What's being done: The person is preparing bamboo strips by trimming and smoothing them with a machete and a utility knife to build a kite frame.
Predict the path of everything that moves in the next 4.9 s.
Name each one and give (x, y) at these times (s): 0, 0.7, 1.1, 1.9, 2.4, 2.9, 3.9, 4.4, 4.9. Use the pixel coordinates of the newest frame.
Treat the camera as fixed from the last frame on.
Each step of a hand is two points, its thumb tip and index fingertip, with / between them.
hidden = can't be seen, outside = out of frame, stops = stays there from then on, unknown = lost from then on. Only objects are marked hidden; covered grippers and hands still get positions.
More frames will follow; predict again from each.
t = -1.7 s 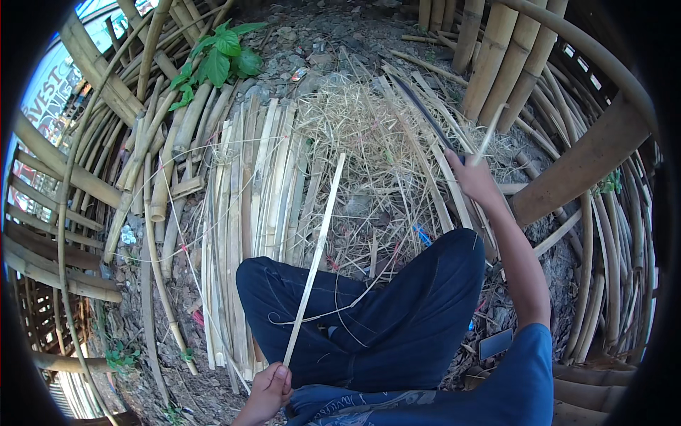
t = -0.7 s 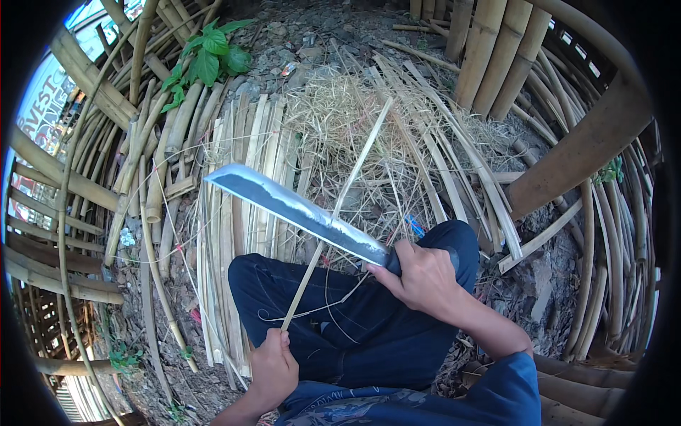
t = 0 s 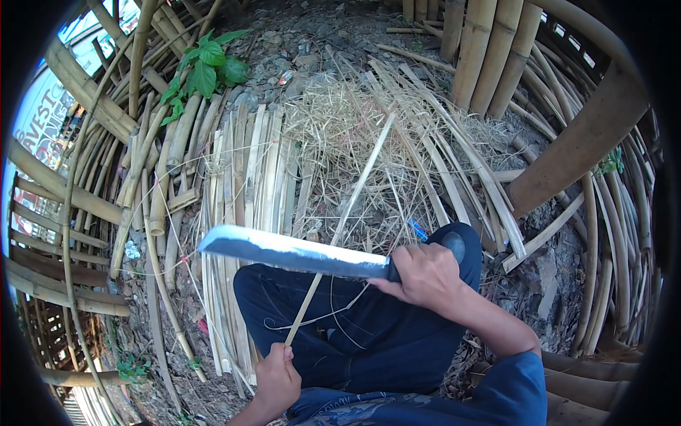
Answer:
machete with black handle: (321, 258) (369, 172) (425, 122) (325, 232) (324, 265) (358, 200) (430, 139) (466, 112) (434, 112)
long thin bamboo strip: (321, 268) (317, 269) (301, 274) (321, 274) (319, 281) (322, 272) (349, 310) (359, 304) (309, 261)
left hand: (289, 347)/(290, 352) (281, 355)/(283, 360) (270, 360)/(273, 367) (288, 360)/(293, 378) (285, 360)/(288, 378) (284, 366)/(286, 384) (324, 339)/(322, 360) (280, 359)/(312, 343) (287, 356)/(298, 364)
right hand: (381, 271)/(413, 258) (402, 218)/(432, 216) (447, 164)/(467, 176) (384, 269)/(415, 257) (382, 270)/(413, 257) (403, 235)/(433, 227) (392, 222)/(389, 217) (426, 160)/(429, 167) (438, 168)/(421, 187)

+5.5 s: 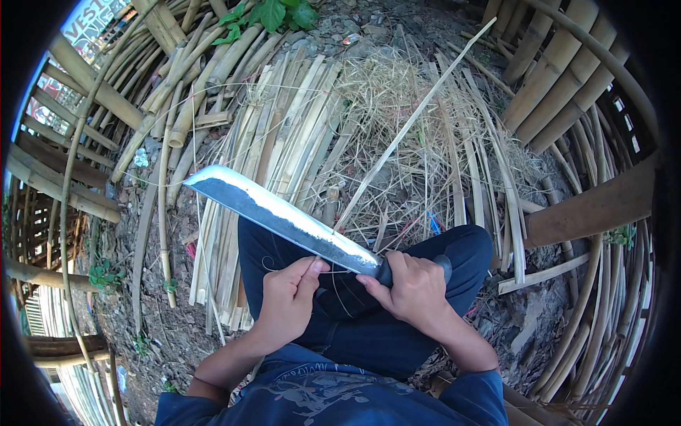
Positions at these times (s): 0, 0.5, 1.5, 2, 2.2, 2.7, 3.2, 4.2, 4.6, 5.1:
machete with black handle: (309, 234) (335, 200) (321, 211) (306, 244) (317, 212) (351, 174) (331, 206) (320, 217) (319, 234) (340, 183)
long thin bamboo strip: (367, 181) (369, 181) (366, 188) (368, 188) (367, 185) (371, 191) (373, 191) (377, 197) (378, 195) (381, 188)
left hand: (320, 267)/(328, 272) (308, 274)/(312, 274) (306, 266)/(303, 294) (293, 276)/(287, 304) (295, 274)/(287, 304) (292, 281)/(282, 311) (277, 293)/(269, 321) (289, 302)/(272, 329) stops
right hand: (361, 282)/(394, 269) (372, 261)/(407, 256) (369, 260)/(405, 253) (362, 272)/(398, 262) (362, 265)/(399, 258) (382, 243)/(416, 240) (389, 237)/(421, 232) (374, 265)/(409, 257) (373, 274)/(411, 261) (388, 256)/(419, 253)

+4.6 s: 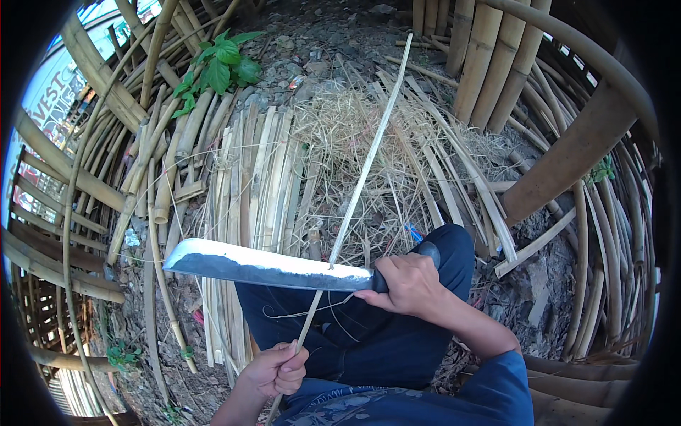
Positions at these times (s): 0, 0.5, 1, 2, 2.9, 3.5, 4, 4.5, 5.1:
machete with black handle: (300, 274) (308, 225) (303, 275) (337, 201) (328, 232) (348, 184) (357, 154) (373, 116) (342, 154)
long thin bamboo strip: (345, 226) (346, 219) (352, 220) (345, 230) (338, 245) (333, 245) (300, 249) (129, 281) (166, 270)
left hand: (293, 340)/(282, 365) (290, 343)/(279, 367) (287, 346)/(278, 371) (271, 366)/(267, 389) (266, 368)/(267, 389) (248, 380)/(253, 402) (232, 385)/(235, 404) (79, 247)/(91, 269) (117, 260)/(127, 264)
right hand: (357, 296)/(390, 276) (366, 277)/(396, 267) (367, 281)/(396, 263) (387, 251)/(414, 244) (378, 262)/(406, 252) (395, 227)/(419, 226) (409, 196)/(430, 200) (364, 222)/(381, 220) (341, 279)/(360, 255)

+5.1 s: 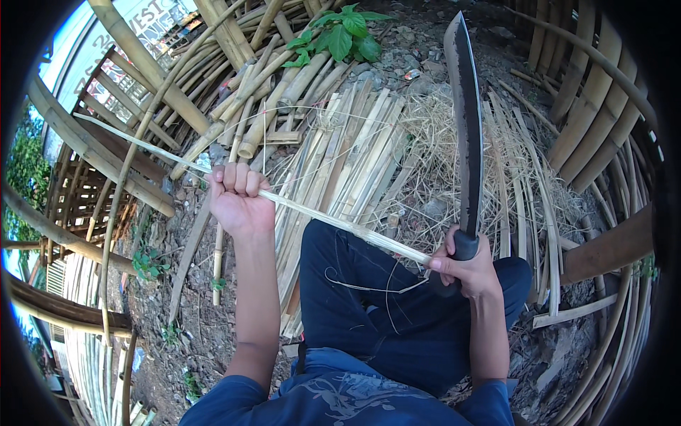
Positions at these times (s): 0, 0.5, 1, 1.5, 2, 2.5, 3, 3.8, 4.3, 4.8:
machete with black handle: (469, 154) (495, 161) (438, 157) (350, 238) (367, 248) (365, 257) (389, 220) (386, 243) (375, 249) (379, 245)
long thin bamboo strip: (266, 195) (305, 216) (339, 235) (382, 240) (393, 242) (399, 244) (390, 248) (385, 265) (389, 277) (385, 275)
left hand: (206, 169)/(218, 175) (319, 220)/(314, 202) (337, 238)/(342, 253) (370, 258)/(372, 272) (378, 269)/(378, 287) (383, 272)/(381, 291) (381, 272)/(380, 291) (373, 272)/(389, 281) (370, 290)/(370, 304) (369, 295)/(364, 319)
right hand: (430, 264)/(451, 250) (458, 258)/(475, 242) (454, 236)/(455, 245) (395, 282)/(419, 273) (408, 285)/(438, 276) (415, 280)/(444, 271) (427, 260)/(457, 260) (421, 276)/(450, 275) (411, 286)/(440, 282) (413, 285)/(439, 282)

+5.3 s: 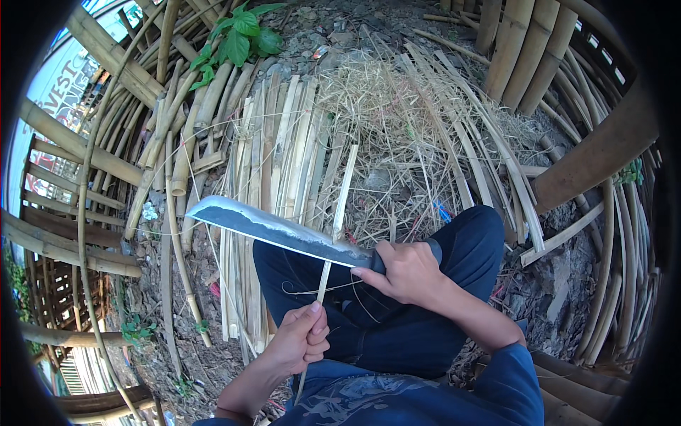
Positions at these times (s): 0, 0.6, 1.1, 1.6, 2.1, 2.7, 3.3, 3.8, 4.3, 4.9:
machete with black handle: (311, 243) (316, 232) (328, 200) (310, 268) (314, 251) (312, 261) (323, 228) (318, 257) (323, 236) (411, 104)
long thin bamboo strip: (325, 277) (320, 274) (321, 282) (323, 289) (315, 284) (314, 282) (318, 284) (319, 287) (324, 291) (303, 295)
left hand: (314, 302)/(313, 331) (308, 302)/(307, 332) (308, 311)/(302, 340) (311, 312)/(308, 341) (307, 306)/(309, 333) (309, 304)/(311, 330) (314, 308)/(317, 333) (315, 311)/(316, 337) (315, 321)/(316, 346) (296, 333)/(299, 356)
right hand: (357, 279)/(389, 266) (361, 269)/(392, 256) (369, 256)/(400, 244) (366, 277)/(396, 258) (365, 281)/(396, 265) (364, 287)/(396, 270) (367, 274)/(401, 261) (369, 271)/(401, 256) (379, 251)/(409, 237) (435, 153)/(446, 180)

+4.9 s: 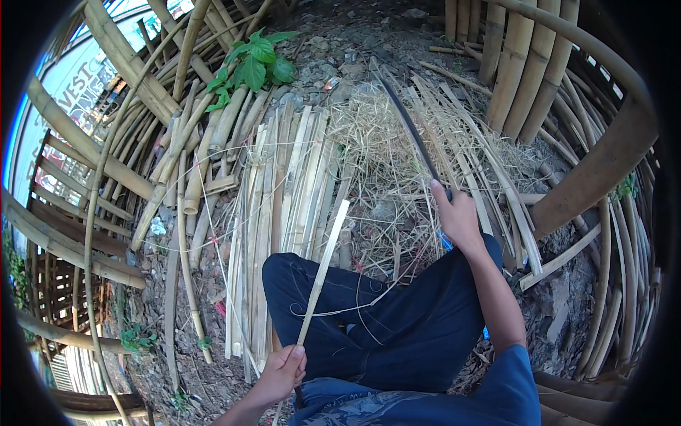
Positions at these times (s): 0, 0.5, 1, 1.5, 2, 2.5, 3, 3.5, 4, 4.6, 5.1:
machete with black handle: (415, 136) (298, 298) (325, 285) (313, 276) (412, 137) (293, 301) (374, 195) (299, 299) (419, 149) (445, 149) (310, 292)
long thin bamboo strip: (310, 312) (322, 291) (306, 295) (286, 294) (245, 302) (305, 286) (279, 310) (305, 288) (304, 309) (368, 302) (342, 283)
left hand: (302, 348)/(303, 370) (314, 312)/(316, 311) (297, 310)/(292, 318) (277, 309)/(271, 319) (239, 316)/(243, 332) (295, 311)/(299, 328) (271, 330)/(274, 351) (292, 321)/(292, 343) (291, 332)/(292, 358) (317, 342)/(347, 365) (324, 321)/(332, 337)
right hand: (436, 182)/(446, 207) (344, 327)/(365, 312) (363, 312)/(390, 302) (349, 305)/(381, 296) (422, 202)/(426, 223) (332, 327)/(366, 313) (398, 249)/(423, 256) (342, 324)/(375, 308) (407, 213)/(407, 221) (405, 201)/(412, 206) (360, 325)/(382, 307)

